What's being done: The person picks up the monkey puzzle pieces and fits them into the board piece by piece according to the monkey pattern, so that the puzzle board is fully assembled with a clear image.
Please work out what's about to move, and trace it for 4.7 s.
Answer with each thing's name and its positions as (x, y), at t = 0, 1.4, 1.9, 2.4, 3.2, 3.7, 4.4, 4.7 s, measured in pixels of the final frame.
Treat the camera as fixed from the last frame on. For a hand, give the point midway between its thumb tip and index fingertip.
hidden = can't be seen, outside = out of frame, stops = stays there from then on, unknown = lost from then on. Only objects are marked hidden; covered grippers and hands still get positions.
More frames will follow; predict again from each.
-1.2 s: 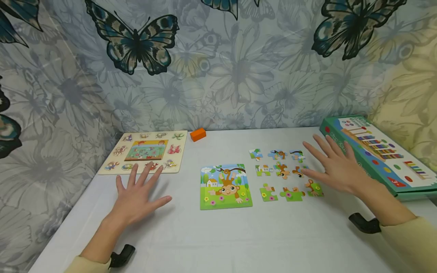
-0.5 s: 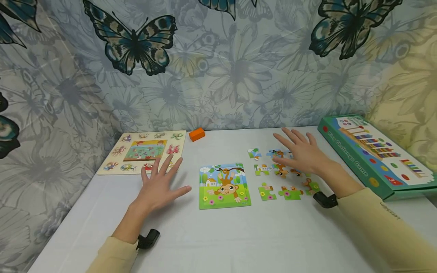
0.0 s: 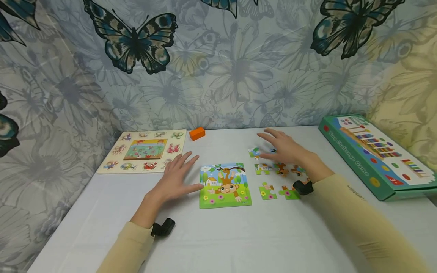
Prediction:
sky and tree corner puzzle piece: (255, 152) (256, 152) (252, 157) (239, 163) (218, 172) (214, 173) stops
left hand: (206, 171) (211, 181) (212, 181) (214, 181) (216, 181) unknown
right hand: (265, 145) (261, 148) (257, 151) (245, 159) (227, 168) (223, 174) stops

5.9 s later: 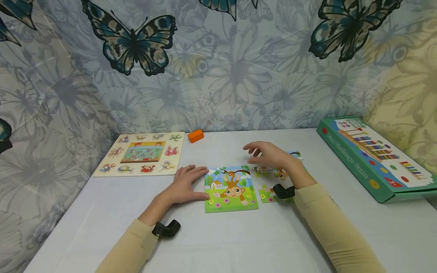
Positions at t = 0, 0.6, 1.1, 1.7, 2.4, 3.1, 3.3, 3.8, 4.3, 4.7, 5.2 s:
branch and monkey tail puzzle piece: (276, 156) (276, 156) (275, 155) (275, 155) (275, 155) (254, 159) (248, 162) (235, 170) (229, 174) stops
right hand: (252, 156) (274, 147) (280, 152) (282, 155) (282, 151) (261, 155) (254, 157) (241, 164) (234, 170) (233, 174) (233, 175)

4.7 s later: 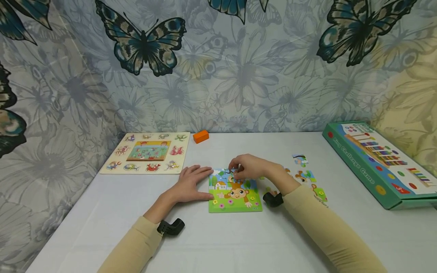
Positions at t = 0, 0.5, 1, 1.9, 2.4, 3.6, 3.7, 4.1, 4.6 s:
right hand: (237, 175) (237, 176) (239, 178) (238, 178) (242, 173) (298, 155) (301, 156) (306, 159) (307, 159)

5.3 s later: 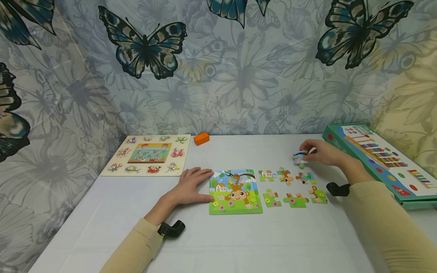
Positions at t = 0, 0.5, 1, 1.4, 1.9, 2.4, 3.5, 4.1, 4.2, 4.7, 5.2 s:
sky and branch corner puzzle piece: (300, 159) (281, 162) (258, 169) (247, 174) stops
right hand: (308, 155) (288, 158) (265, 166) (253, 172) (252, 174) (251, 178) (251, 179) (264, 171) (267, 170) (273, 174) (273, 176)

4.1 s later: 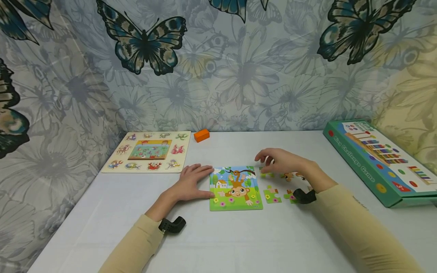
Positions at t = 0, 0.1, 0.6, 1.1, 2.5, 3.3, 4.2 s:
little house puzzle piece: (266, 174) (266, 174) (267, 172) (267, 172) (242, 179) (221, 186) (218, 185)
right hand: (265, 167) (267, 167) (273, 171) (274, 172) (249, 175) (228, 182) (230, 190)

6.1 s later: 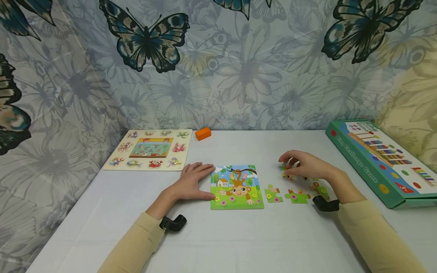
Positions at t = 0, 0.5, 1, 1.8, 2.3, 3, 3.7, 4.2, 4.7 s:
monkey face puzzle piece: (286, 172) (286, 171) (287, 170) (291, 172) (280, 175) (264, 181) (240, 185) stops
right hand: (288, 168) (291, 170) (290, 170) (296, 164) (287, 166) (269, 172) (243, 176) (241, 177) (242, 186)

